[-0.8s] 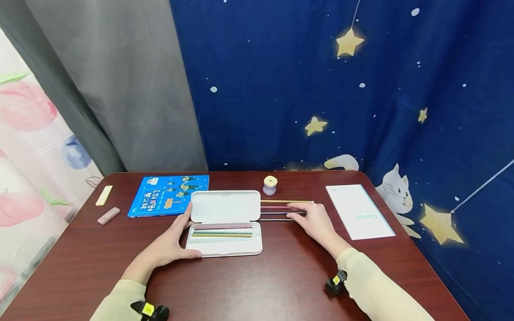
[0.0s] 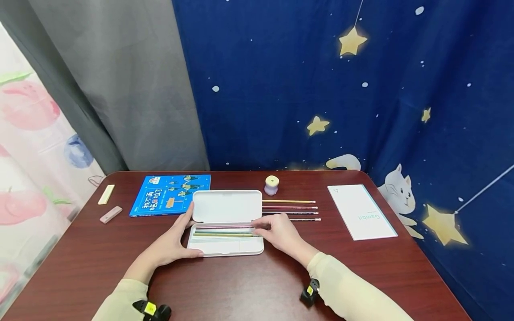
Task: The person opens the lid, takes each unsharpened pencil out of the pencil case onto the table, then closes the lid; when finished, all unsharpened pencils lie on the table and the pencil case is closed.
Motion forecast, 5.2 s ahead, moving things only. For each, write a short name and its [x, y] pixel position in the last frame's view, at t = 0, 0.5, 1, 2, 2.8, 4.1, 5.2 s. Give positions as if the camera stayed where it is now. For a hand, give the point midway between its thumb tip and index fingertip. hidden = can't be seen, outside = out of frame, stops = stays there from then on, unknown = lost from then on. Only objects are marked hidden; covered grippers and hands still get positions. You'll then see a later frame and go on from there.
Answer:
teal pencil: [224, 234] [224, 234] [225, 232] [256, 216] [291, 219] [293, 226] [299, 226]
right hand: [247, 229] [242, 231] [241, 232] [272, 218] [305, 220] [305, 225] [253, 224]

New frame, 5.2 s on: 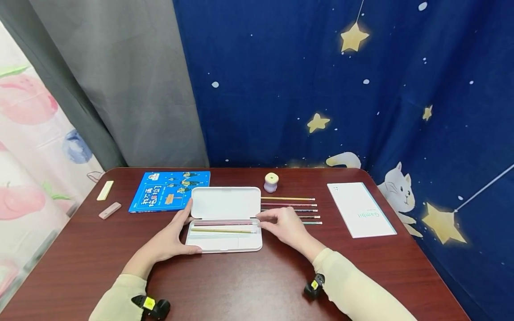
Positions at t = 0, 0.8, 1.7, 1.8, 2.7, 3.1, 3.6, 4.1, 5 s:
yellow pencil: [222, 231] [222, 231] [225, 223] [233, 221] [280, 220] [289, 227] [291, 230] [290, 230] [297, 228]
right hand: [252, 221] [237, 229] [250, 223] [256, 220] [298, 220] [306, 226] [307, 229] [306, 229] [291, 212]

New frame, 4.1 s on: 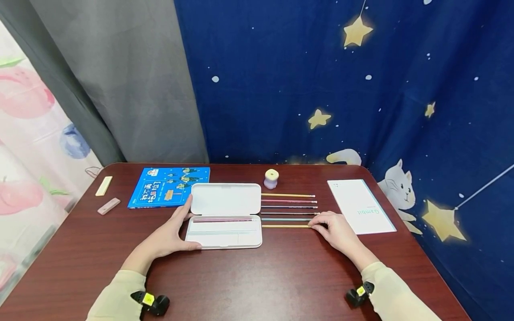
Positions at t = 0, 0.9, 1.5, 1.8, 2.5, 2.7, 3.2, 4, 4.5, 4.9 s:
pink pencil: [223, 220] [223, 220] [223, 220] [222, 222] [219, 228] [219, 228] [225, 221] [272, 223] [292, 231] [293, 232]
right hand: [306, 226] [291, 209] [249, 220] [241, 226] [238, 226] [238, 226] [246, 221] [291, 225] [309, 232] [310, 233]

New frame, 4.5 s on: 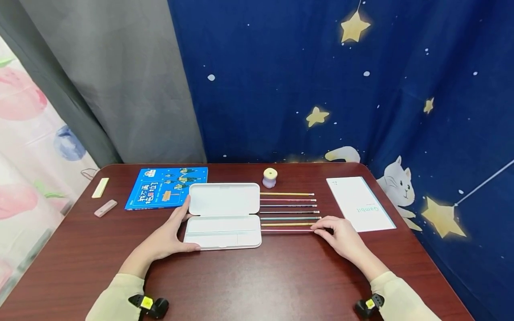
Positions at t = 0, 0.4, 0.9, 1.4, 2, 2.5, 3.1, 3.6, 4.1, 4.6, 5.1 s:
teal pencil: [221, 231] [221, 231] [221, 231] [221, 231] [221, 231] [221, 231] [220, 231] [220, 229] [220, 224] [253, 219] [286, 228]
right hand: [309, 230] [310, 232] [309, 232] [306, 228] [272, 214] [241, 226] [233, 226] [232, 228] [233, 223] [268, 218] [301, 229]

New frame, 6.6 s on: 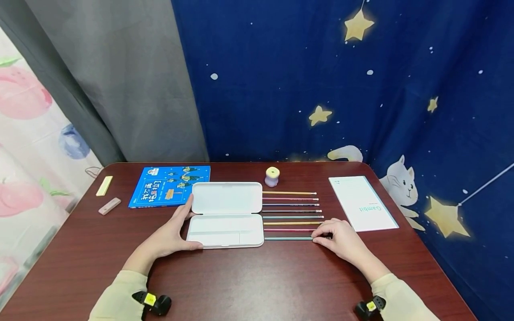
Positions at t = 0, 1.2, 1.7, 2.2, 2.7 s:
white pencil case: [227, 215] [227, 215] [226, 215] [225, 221] [224, 229]
right hand: [308, 239] [263, 204] [256, 202] [257, 216] [256, 243]

